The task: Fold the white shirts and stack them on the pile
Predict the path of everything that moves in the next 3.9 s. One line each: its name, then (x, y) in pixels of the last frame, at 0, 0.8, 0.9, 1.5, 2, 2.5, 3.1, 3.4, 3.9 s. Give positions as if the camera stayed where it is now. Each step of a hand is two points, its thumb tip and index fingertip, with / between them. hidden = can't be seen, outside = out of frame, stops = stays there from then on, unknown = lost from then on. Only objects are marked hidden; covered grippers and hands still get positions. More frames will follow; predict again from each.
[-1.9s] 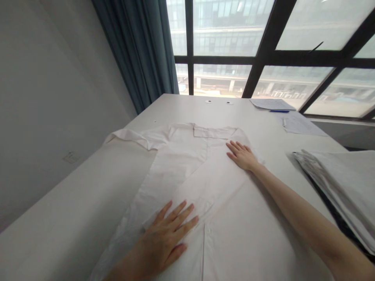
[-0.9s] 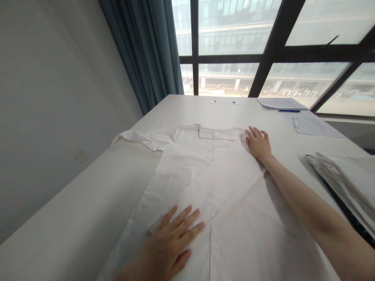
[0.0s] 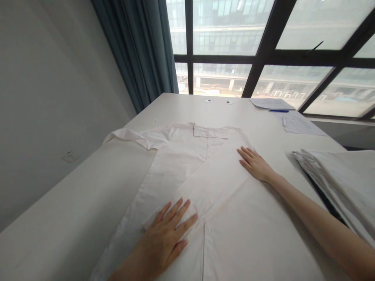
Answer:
left hand: (182, 234)/(198, 218) (178, 221)/(183, 199) stops
right hand: (241, 161)/(237, 150) (196, 200)/(185, 187) (199, 194)/(190, 180) (221, 155)/(220, 145) (229, 145)/(228, 138) (231, 143)/(226, 136) (232, 144)/(226, 136) (230, 141)/(226, 134) (228, 139)/(224, 136)

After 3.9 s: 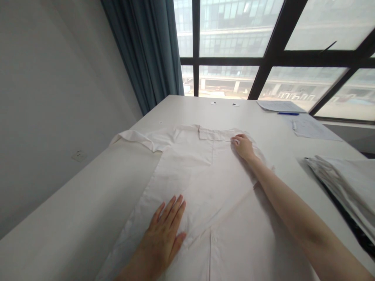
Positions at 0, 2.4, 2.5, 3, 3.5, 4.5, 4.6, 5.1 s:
right hand: (234, 142)/(230, 139) (241, 168)/(238, 159) (242, 168)/(238, 159) (239, 165)/(235, 159) (242, 150)/(239, 147) (283, 179)/(271, 183) (278, 185)/(272, 185) (277, 217)/(272, 217)

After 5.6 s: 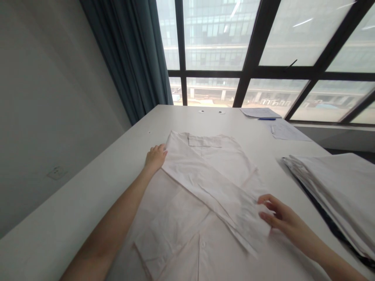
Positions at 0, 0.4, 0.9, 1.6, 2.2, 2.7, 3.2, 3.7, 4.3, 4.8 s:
left hand: (165, 151)/(165, 146) (166, 148)/(169, 142) (183, 149)/(177, 141) (177, 142)/(175, 136) (173, 160)/(170, 150) (173, 164)/(177, 159) (179, 187)/(189, 186) (175, 194)/(173, 194) (171, 195)/(168, 196) (164, 202)/(166, 199)
right hand: (258, 210)/(257, 206) (257, 201)/(255, 198) (228, 215)/(219, 198) (228, 215)/(218, 197) (229, 215)/(218, 198) (249, 197)/(243, 187) (253, 209)/(249, 203) (258, 203)/(257, 204) (252, 176)/(252, 170) (251, 173)/(246, 172)

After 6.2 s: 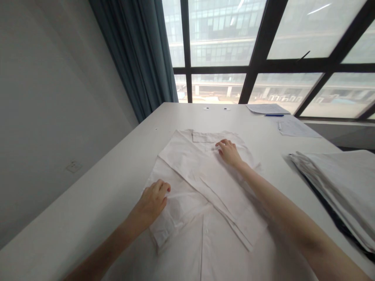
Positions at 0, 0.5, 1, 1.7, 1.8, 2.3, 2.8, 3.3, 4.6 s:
left hand: (164, 196)/(170, 193) (188, 175)/(190, 175) (197, 176)/(203, 171) (189, 159)/(189, 149) (186, 154)/(185, 146) (205, 163)/(201, 151) (191, 147)/(184, 138) (188, 139)/(181, 132) (195, 178)/(196, 166)
right hand: (220, 150)/(216, 146) (225, 177)/(221, 168) (220, 190)/(212, 181) (218, 223)/(207, 200) (218, 223)/(207, 201) unknown

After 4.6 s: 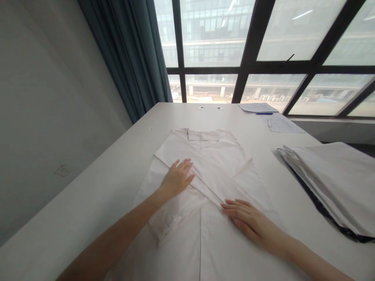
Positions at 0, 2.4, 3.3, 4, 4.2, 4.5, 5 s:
white long-sleeved shirt: (200, 197) (203, 199) (205, 213) (205, 192) (206, 191) (205, 188) (206, 191)
left hand: (192, 174)/(192, 163) (136, 174)/(135, 172) (154, 164)/(157, 159) (171, 215)/(176, 200) (186, 233)/(189, 213) (178, 218)/(189, 210) (178, 231)/(187, 222)
right hand: (234, 223)/(219, 210) (272, 182)/(269, 178) (255, 166)/(253, 162) (253, 223)/(244, 206) (237, 231)/(229, 220) (242, 216)/(234, 214) (252, 226)/(243, 223)

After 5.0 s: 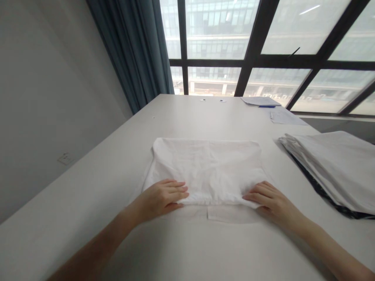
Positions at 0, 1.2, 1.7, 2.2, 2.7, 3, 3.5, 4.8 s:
left hand: (181, 205)/(190, 198) (159, 177)/(161, 170) (164, 176)/(165, 172) (183, 198)/(187, 201) (180, 206)/(179, 208) (176, 204)/(175, 211) (186, 200)/(189, 199) (188, 219)/(208, 215)
right hand: (252, 202)/(243, 200) (270, 181)/(261, 173) (264, 188)/(259, 179) (254, 204)/(244, 200) (255, 220)/(249, 220) (252, 217)/(242, 214) (255, 220)/(250, 219) (241, 222)/(220, 215)

